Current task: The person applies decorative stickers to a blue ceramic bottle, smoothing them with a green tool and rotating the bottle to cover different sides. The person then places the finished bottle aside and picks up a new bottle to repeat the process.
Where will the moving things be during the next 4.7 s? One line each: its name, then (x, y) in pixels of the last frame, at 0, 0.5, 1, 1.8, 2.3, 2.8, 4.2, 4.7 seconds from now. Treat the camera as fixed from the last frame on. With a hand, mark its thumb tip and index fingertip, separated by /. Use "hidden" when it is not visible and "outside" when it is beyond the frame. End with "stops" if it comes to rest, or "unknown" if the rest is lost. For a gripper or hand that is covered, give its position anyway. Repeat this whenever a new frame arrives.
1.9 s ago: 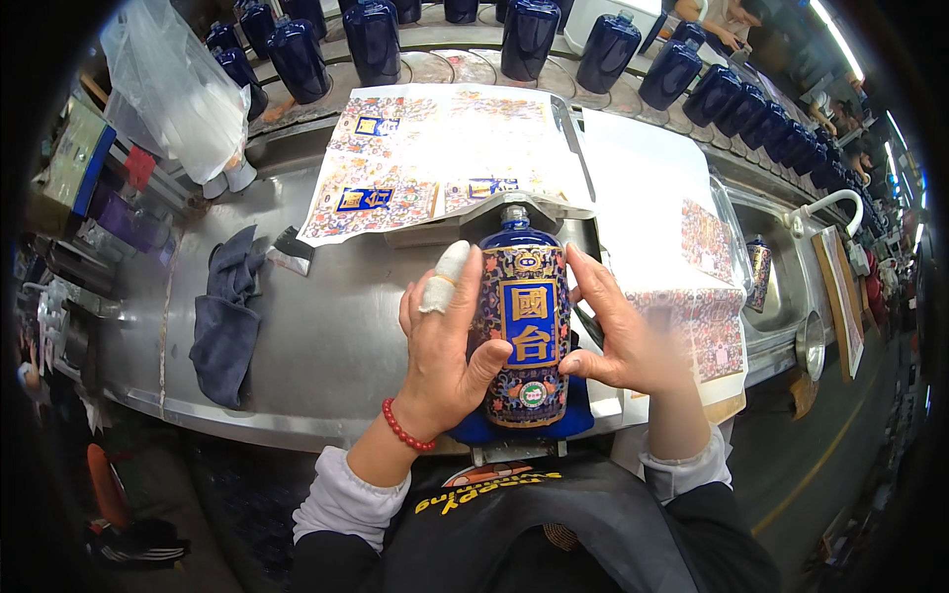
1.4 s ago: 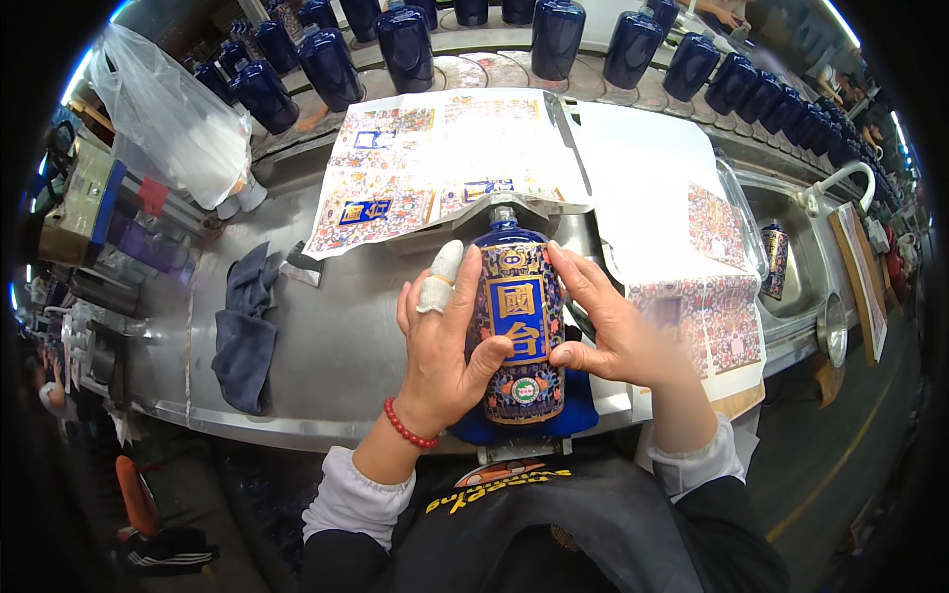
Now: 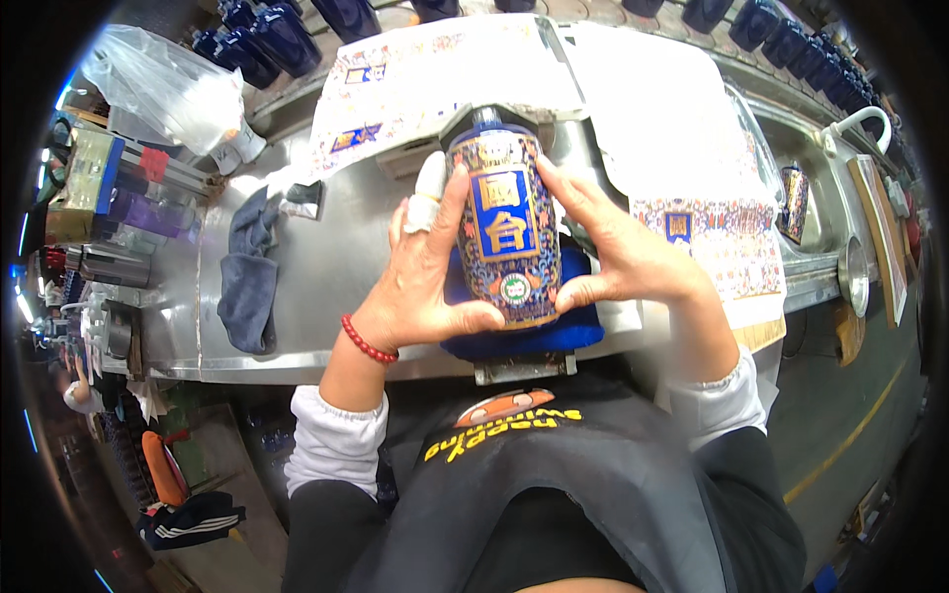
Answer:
green scraper: hidden (587, 189) (555, 243) hidden hidden hidden hidden hidden
left hand: (502, 327)/(464, 171) (504, 313)/(454, 174) (493, 317)/(454, 161) (532, 336)/(468, 221) (533, 325)/(524, 218) (515, 320)/(496, 241) (566, 333)/(481, 197) (566, 275)/(476, 149)
right hand: (560, 320)/(537, 164) (591, 213)/(576, 168) (550, 267)/(568, 250) (565, 265)/(542, 206) (590, 273)/(562, 206) (580, 297)/(558, 234) (557, 305)/(559, 241) (568, 302)/(558, 242)

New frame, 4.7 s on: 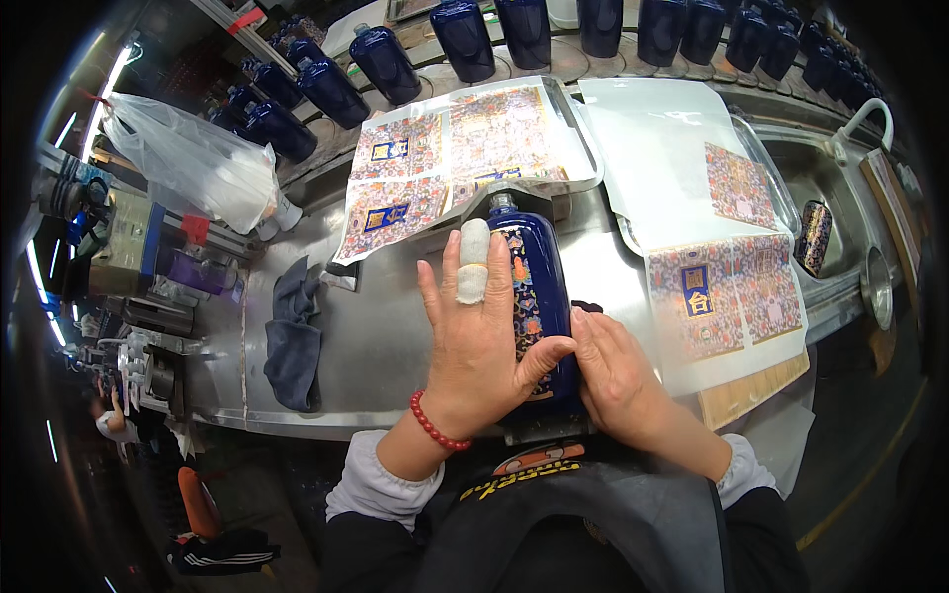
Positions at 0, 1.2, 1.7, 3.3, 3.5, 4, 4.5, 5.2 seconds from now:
green scraper: hidden hidden hidden (541, 311) (588, 231) (563, 415) (615, 377) (603, 356)
left hand: (579, 350)/(492, 236) (601, 434)/(567, 322) (583, 440)/(552, 344) (542, 388)/(459, 311) (552, 385)/(476, 306) (559, 395)/(468, 293) (538, 408)/(467, 289) (551, 401)/(478, 305)
right hand: (588, 366)/(575, 314) (583, 364)/(573, 310) (583, 360)/(574, 304) (552, 290)/(562, 268) (584, 245)/(589, 224) (580, 426)/(569, 415) (610, 381)/(613, 368) (597, 338)/(596, 329)

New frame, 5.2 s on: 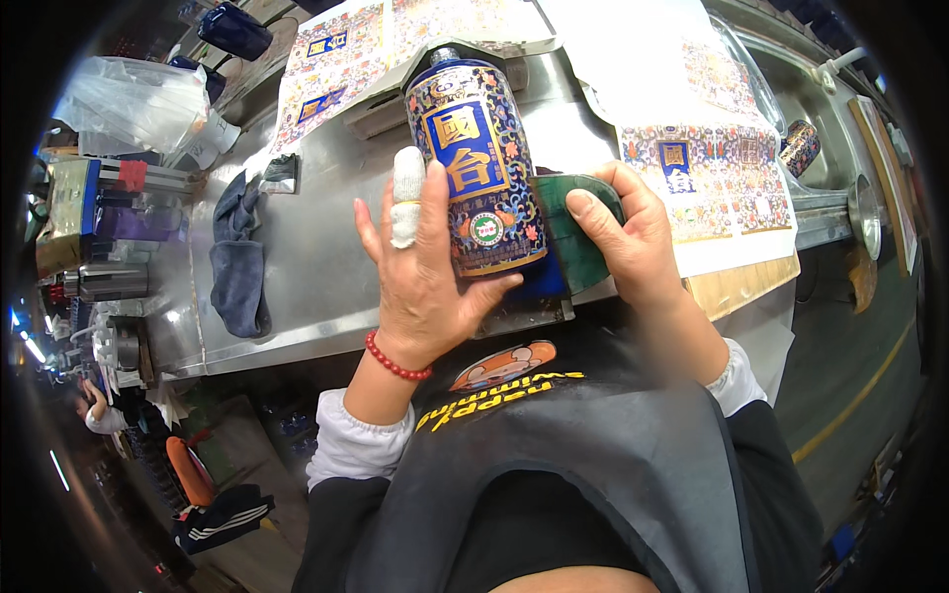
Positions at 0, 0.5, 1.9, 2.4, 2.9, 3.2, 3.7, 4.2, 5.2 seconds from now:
green scraper: (575, 225) (582, 238) (552, 258) (528, 291) (538, 327) (542, 278) (569, 233) (579, 207) (558, 132)
left hand: (517, 286)/(421, 173) (482, 297)/(494, 270) (502, 277)/(434, 178) (484, 269)/(423, 167) (496, 281)/(434, 170) (481, 257)/(433, 164) (559, 345)/(514, 232) (545, 289)/(446, 159) (469, 197)/(430, 91)
right hand: (567, 201)/(565, 195) (578, 209)/(574, 204) (573, 272)/(554, 249) (563, 313)/(536, 294) (569, 314)/(534, 305) (575, 297)/(539, 284) (568, 249)/(552, 214) (568, 194)/(573, 183) (548, 111)/(548, 106)

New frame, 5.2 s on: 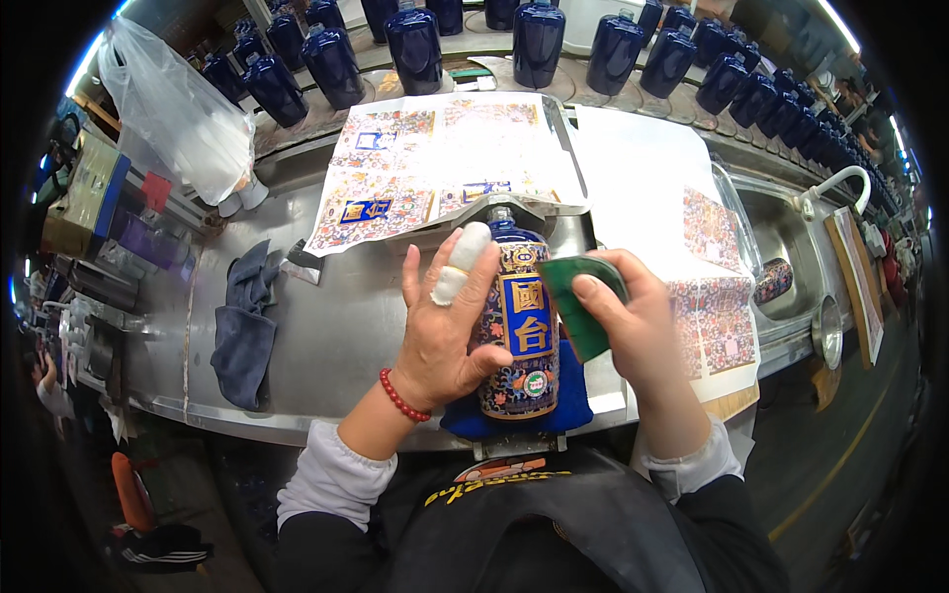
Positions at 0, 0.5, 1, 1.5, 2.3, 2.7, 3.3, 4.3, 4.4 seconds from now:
blue ceramic bottle with floral decal: (515, 317) (512, 316) (514, 317) (518, 317) (516, 319) (526, 329) (531, 332) (516, 323) (517, 319)
green scraper: (583, 302) (591, 285) (595, 295) (576, 251) (594, 300) (605, 304) (583, 282) (601, 326) (600, 322)
left hand: (511, 357)/(484, 244) (496, 338)/(456, 233) (525, 357)/(475, 240) (509, 337)/(466, 234) (509, 335)/(526, 257) (544, 302)/(557, 255) (544, 302)/(546, 247) (551, 430)/(490, 320) (553, 420)/(494, 310)
right hand: (579, 285)/(577, 276) (595, 257)/(587, 253) (600, 268)/(594, 264) (563, 221)/(558, 216) (596, 274)/(592, 272) (604, 288)/(596, 279) (580, 271)/(587, 257) (602, 295)/(596, 294) (601, 296)/(597, 292)

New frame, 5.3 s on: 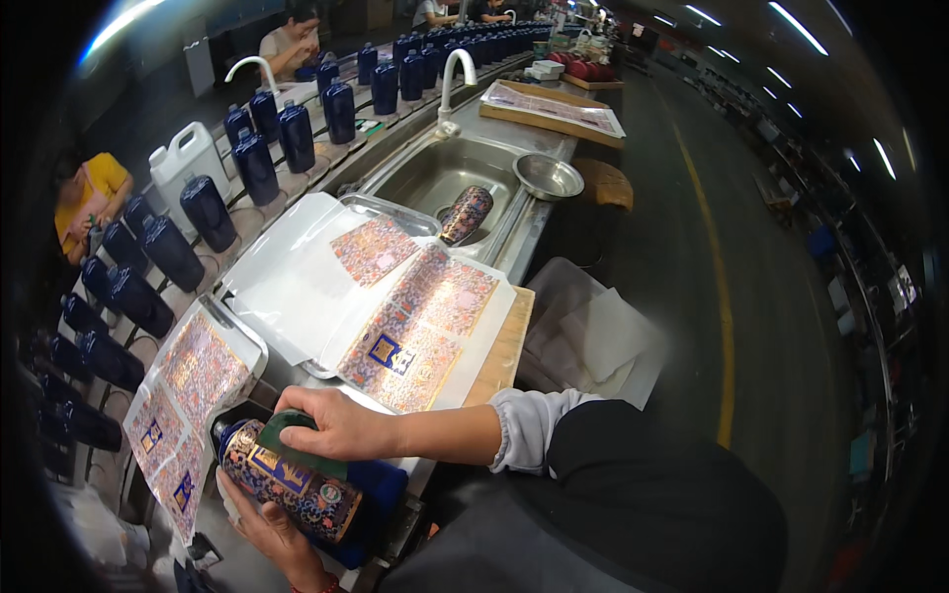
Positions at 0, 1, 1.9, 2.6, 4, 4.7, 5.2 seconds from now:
blue ceramic bottle with floral decal: (289, 477) (270, 471) (278, 473) (287, 488) (289, 489) (283, 487) (277, 496)
green scraper: (294, 442) hidden (315, 487) (352, 455) (386, 506) (362, 468) (364, 469)
left hand: (266, 504)/(221, 472) (339, 517)/(264, 503) (345, 528)/(269, 514) (315, 543)/(271, 512) (342, 530)/(270, 515) (412, 519)/(318, 503) (362, 505)/(256, 491)
right hand: (287, 438)/(285, 423) (307, 509)/(293, 499) (333, 505)/(317, 486) (336, 448)/(327, 440) (408, 498)/(377, 515) (358, 470)/(353, 458) (358, 472)/(352, 459)

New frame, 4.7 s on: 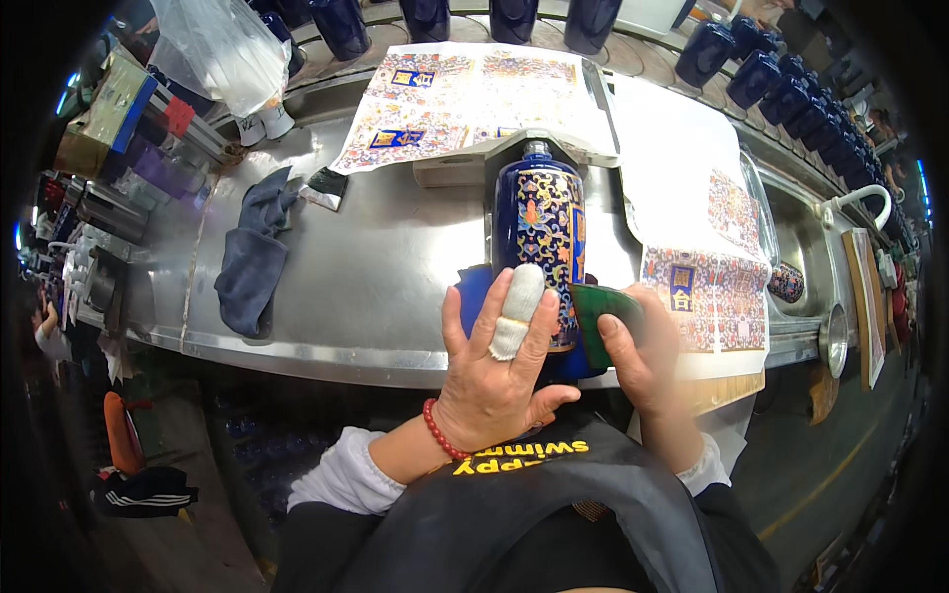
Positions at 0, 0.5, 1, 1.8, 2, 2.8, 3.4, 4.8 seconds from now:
left hand: (581, 400)/(546, 294) (593, 349)/(525, 219) (576, 295)/(509, 184) (563, 269)/(512, 172) (558, 271)/(515, 177) (515, 177)/(506, 177) (513, 176)/(503, 179) (551, 241)/(531, 165)
right hand: (602, 320)/(607, 307) (601, 321)/(608, 307) (600, 324)/(606, 309) (602, 327)/(611, 310) (602, 327)/(611, 310) (605, 328)/(613, 310) (605, 328)/(614, 312) (611, 313)/(620, 289)

